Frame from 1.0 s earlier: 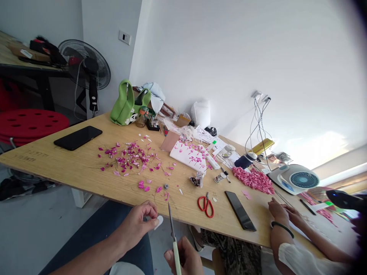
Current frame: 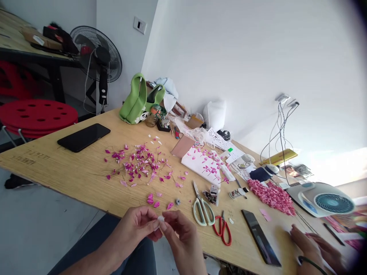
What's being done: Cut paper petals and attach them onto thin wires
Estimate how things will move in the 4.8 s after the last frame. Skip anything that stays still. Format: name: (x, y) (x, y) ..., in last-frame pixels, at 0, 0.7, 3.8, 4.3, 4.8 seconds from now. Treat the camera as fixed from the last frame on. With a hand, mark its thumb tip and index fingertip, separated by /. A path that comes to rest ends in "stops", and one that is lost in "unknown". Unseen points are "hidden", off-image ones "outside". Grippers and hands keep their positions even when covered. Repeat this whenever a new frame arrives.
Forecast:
white paper petal: (161, 221) (163, 233) hidden hidden (190, 217)
left hand: (164, 218)/(161, 226) (167, 247)/(166, 235) unknown
right hand: (166, 223)/(163, 219) (171, 236)/(165, 229) unknown

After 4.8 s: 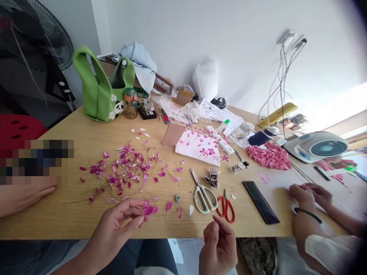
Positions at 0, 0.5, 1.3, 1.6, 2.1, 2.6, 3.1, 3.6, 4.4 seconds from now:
pink petal cluster on thin wire: hidden (153, 240) (153, 247) (151, 233) (149, 208) (149, 210) (149, 205) (145, 212) (141, 217)
left hand: (144, 214)/(145, 206) (149, 241)/(153, 240) (155, 241)/(151, 249) (146, 231)/(144, 241) (140, 206)/(142, 211) (138, 211)/(143, 215) (139, 207)/(141, 214) (138, 216)/(138, 224) (138, 219)/(135, 230)
right hand: (212, 224)/(212, 214) (156, 233)/(155, 240) (156, 235)/(155, 243) (159, 224)/(154, 233) (161, 214)/(151, 208) (160, 214)/(152, 216) (154, 217)/(149, 224) (148, 215)/(151, 204) (147, 217)/(147, 209)

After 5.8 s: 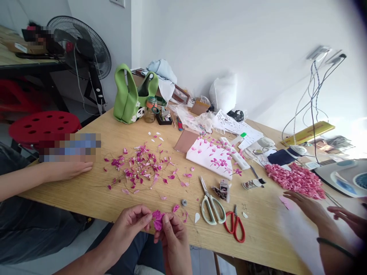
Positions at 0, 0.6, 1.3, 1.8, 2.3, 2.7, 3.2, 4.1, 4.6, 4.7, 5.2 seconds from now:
pink petal cluster on thin wire: (158, 220) (158, 219) (156, 215) (158, 216) (162, 217) (162, 216) (166, 221) (158, 218) (153, 203) (153, 204) (154, 214)
left hand: (154, 213)/(153, 224) (158, 215)/(157, 224) (153, 212)/(149, 223) (157, 212)/(152, 223) (160, 214)/(155, 226) (159, 213)/(153, 225) (163, 225)/(161, 240) (158, 224)/(155, 235) (150, 206)/(147, 217) (150, 208)/(148, 218) (152, 214)/(152, 226)
right hand: (165, 216)/(159, 223) (164, 214)/(159, 220) (224, 220)/(229, 209) (312, 233)/(317, 215) (281, 232)/(281, 214) (212, 221)/(207, 211) (164, 220)/(163, 226) (160, 219)/(158, 217) (160, 214)/(162, 205) (159, 212)/(161, 203) (157, 211)/(155, 213)

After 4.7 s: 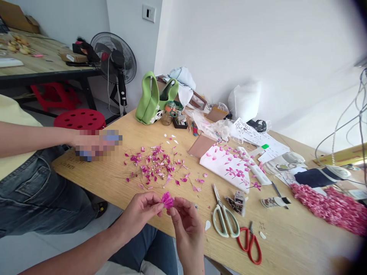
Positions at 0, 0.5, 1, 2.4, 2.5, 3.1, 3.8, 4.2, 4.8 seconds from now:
pink petal cluster on thin wire: (167, 200) (168, 211) (164, 204) (149, 189) (149, 189) (152, 200) (152, 203) (156, 206) (156, 206)
left hand: (165, 204)/(162, 213) (166, 210)/(165, 222) (159, 203)/(161, 210) (146, 191)/(147, 196) (147, 191)/(148, 196) (151, 199)/(152, 205) (151, 198)/(148, 210) (156, 204)/(155, 215) (153, 205)/(148, 217)
right hand: (173, 209)/(174, 201) (170, 208)/(168, 210) (166, 203)/(164, 205) (168, 195)/(167, 195) (168, 195)/(167, 194) (154, 195)/(153, 202) (155, 194)/(153, 204) (160, 198)/(158, 207) (196, 210)/(189, 208)

